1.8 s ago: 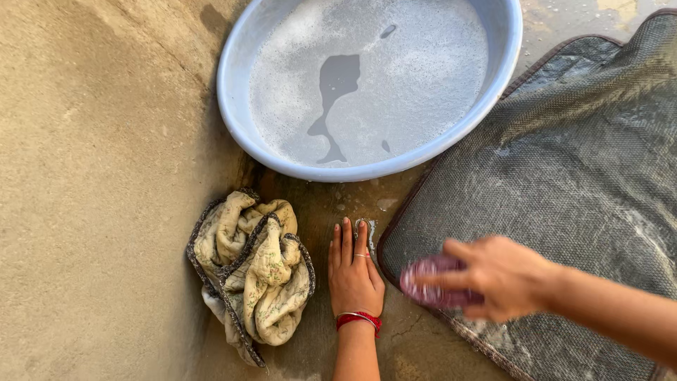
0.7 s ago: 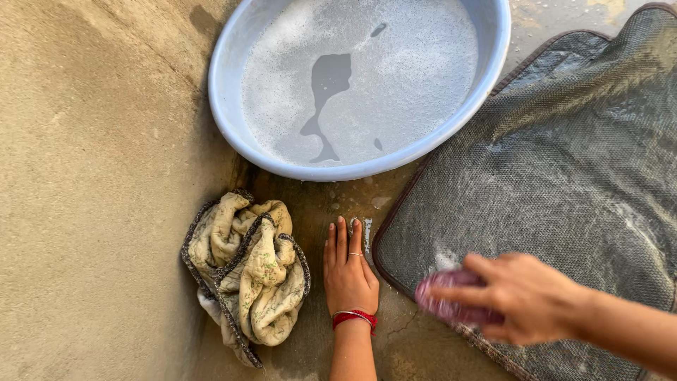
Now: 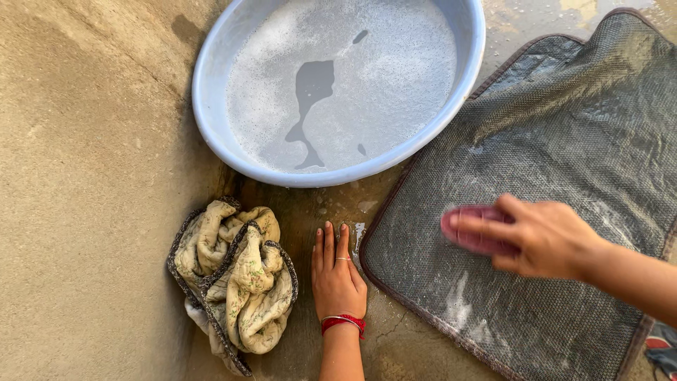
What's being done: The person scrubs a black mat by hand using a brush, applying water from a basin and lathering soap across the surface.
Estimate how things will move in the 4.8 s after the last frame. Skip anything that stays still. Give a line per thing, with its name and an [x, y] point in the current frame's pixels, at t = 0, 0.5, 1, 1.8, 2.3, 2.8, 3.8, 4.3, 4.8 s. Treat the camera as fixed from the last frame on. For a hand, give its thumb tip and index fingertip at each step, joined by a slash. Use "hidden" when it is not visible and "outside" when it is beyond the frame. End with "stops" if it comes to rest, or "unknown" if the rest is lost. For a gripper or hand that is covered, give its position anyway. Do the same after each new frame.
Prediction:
maroon oval scrub brush: [481, 231] [464, 277] [454, 303] [539, 205] [544, 231] [564, 240] [596, 237] [601, 199] [650, 145]
left hand: [345, 256]/[343, 223] [345, 255]/[344, 223] [344, 257]/[343, 225] [445, 241]/[425, 210] [440, 226]/[416, 199] [439, 224]/[414, 197] [441, 224]/[414, 197] [443, 224]/[416, 196] [459, 225]/[428, 191]
right hand: [484, 261]/[442, 218] [473, 308]/[434, 262] [468, 327]/[423, 277] [543, 245]/[516, 191] [550, 263]/[515, 207] [573, 272]/[538, 212] [599, 265]/[582, 203] [600, 231]/[589, 174] [622, 181]/[634, 126]

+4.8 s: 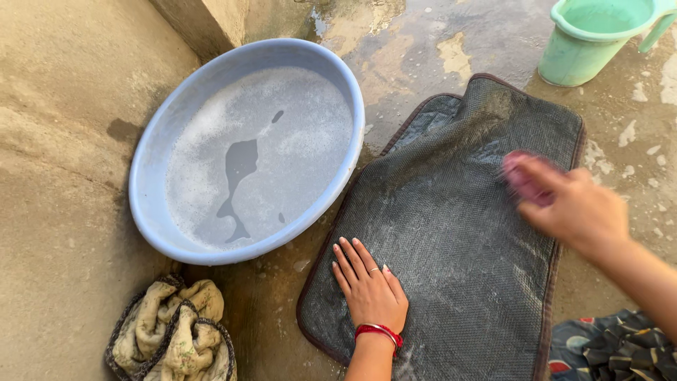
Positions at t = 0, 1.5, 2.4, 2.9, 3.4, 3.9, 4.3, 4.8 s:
maroon oval scrub brush: [531, 179] [439, 251] [464, 160] [521, 130] [509, 207] [506, 263] [547, 179] [527, 146]
right hand: [517, 212]/[516, 164] [445, 265]/[425, 222] [445, 191]/[444, 151] [489, 158]/[498, 120] [509, 236]/[491, 195] [510, 286]/[479, 238] [527, 209]/[529, 168] [495, 173]/[505, 137]

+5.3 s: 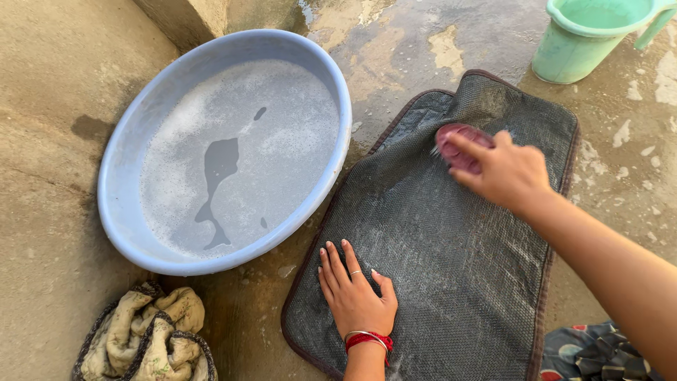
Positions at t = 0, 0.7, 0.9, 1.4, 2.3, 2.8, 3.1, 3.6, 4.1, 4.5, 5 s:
maroon oval scrub brush: [467, 149] [408, 187] [386, 220] [370, 209] [357, 214] [394, 204] [444, 177] [466, 189] [528, 164] [494, 179] [499, 175]
left hand: [372, 274]/[340, 242] [374, 273]/[342, 242] [374, 274]/[341, 243] [375, 274]/[341, 245] [375, 273]/[342, 243] [375, 273]/[340, 243] [375, 274]/[341, 242] [382, 270]/[359, 234] [415, 255]/[387, 225] [408, 200]/[376, 171] [407, 200]/[376, 170]
right hand: [443, 182]/[439, 144] [399, 214]/[394, 174] [388, 246]/[370, 207] [374, 230]/[357, 197] [361, 233]/[346, 198] [400, 225]/[382, 191] [433, 202]/[431, 162] [455, 213]/[454, 174] [503, 190]/[509, 146] [485, 208]/[473, 165] [495, 204]/[485, 165]

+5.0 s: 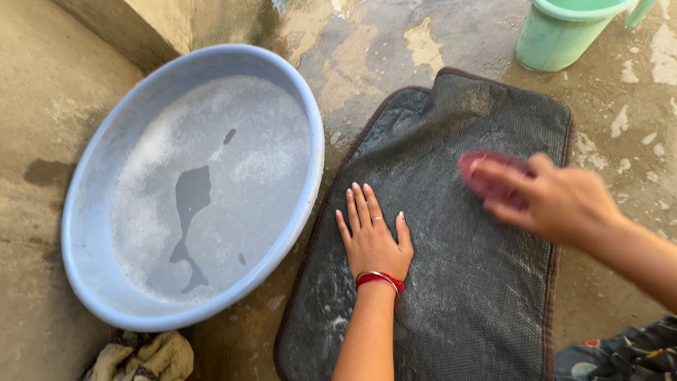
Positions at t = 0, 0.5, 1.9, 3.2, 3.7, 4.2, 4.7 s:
maroon oval scrub brush: [497, 181] [448, 225] [542, 180] [517, 168] [473, 251] [470, 300] [477, 254]
right hand: [495, 214]/[480, 171] [450, 248]/[412, 217] [536, 207]/[504, 181] [507, 194]/[491, 156] [477, 278]/[444, 234] [472, 315]/[441, 275] [481, 281]/[455, 237]

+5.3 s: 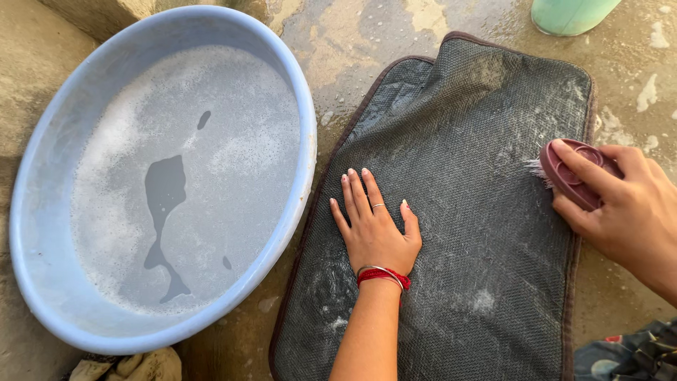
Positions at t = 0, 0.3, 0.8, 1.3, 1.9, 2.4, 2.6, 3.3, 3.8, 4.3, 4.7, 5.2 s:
maroon oval scrub brush: [580, 175] [567, 178] [578, 175] [560, 201] [465, 309] outside [499, 295] [499, 292] [465, 329] outside [447, 269] [443, 273]
left hand: [404, 205]/[363, 168] [403, 207]/[365, 171] [518, 354]/[552, 315] [365, 307]/[370, 251] [354, 355]/[366, 240] [345, 361]/[365, 240] stops
right hand: [556, 201]/[552, 149] [546, 205]/[542, 153] [552, 203]/[556, 150] [539, 229]/[535, 177] [465, 343]/[425, 292] outside [490, 337]/[458, 283] [490, 328]/[468, 271] [458, 359]/[423, 312] outside [443, 299]/[418, 249] [441, 304]/[404, 261]

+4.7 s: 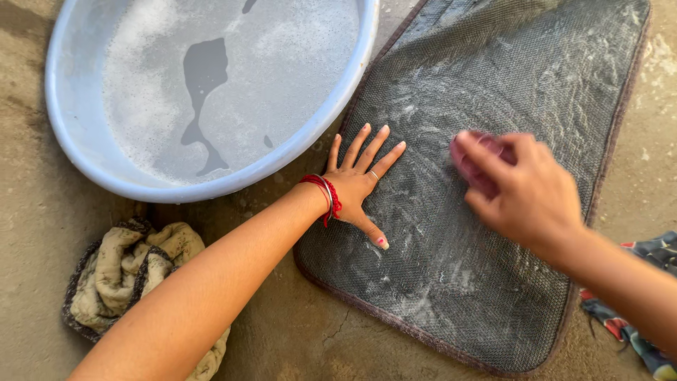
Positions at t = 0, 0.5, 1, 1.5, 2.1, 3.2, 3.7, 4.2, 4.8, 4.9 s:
maroon oval scrub brush: [483, 163] [480, 166] [429, 271] [449, 170] [473, 94] [648, 104] [617, 167] [616, 252] [534, 146] [484, 182]
black mat with brown trim: [476, 167] [476, 167] [476, 167] [476, 167] [476, 167] [488, 173] [482, 188] [473, 217] [472, 226] [473, 222]
left hand: [374, 255]/[400, 146] [367, 258]/[400, 146] [365, 259]/[400, 145] [370, 260]/[401, 149] [370, 258]/[409, 151] [408, 202]/[363, 111] [411, 168]/[350, 112] [383, 232]/[353, 233] [439, 240]/[420, 163] [439, 248]/[423, 169]
right hand: [473, 195]/[458, 142] [470, 200]/[445, 151] [439, 290]/[396, 245] [448, 194]/[426, 140] [475, 120]/[468, 71] [609, 101]/[604, 88] [614, 156]/[594, 127] [615, 252]/[570, 191] [523, 180]/[519, 118] [480, 202]/[463, 143]

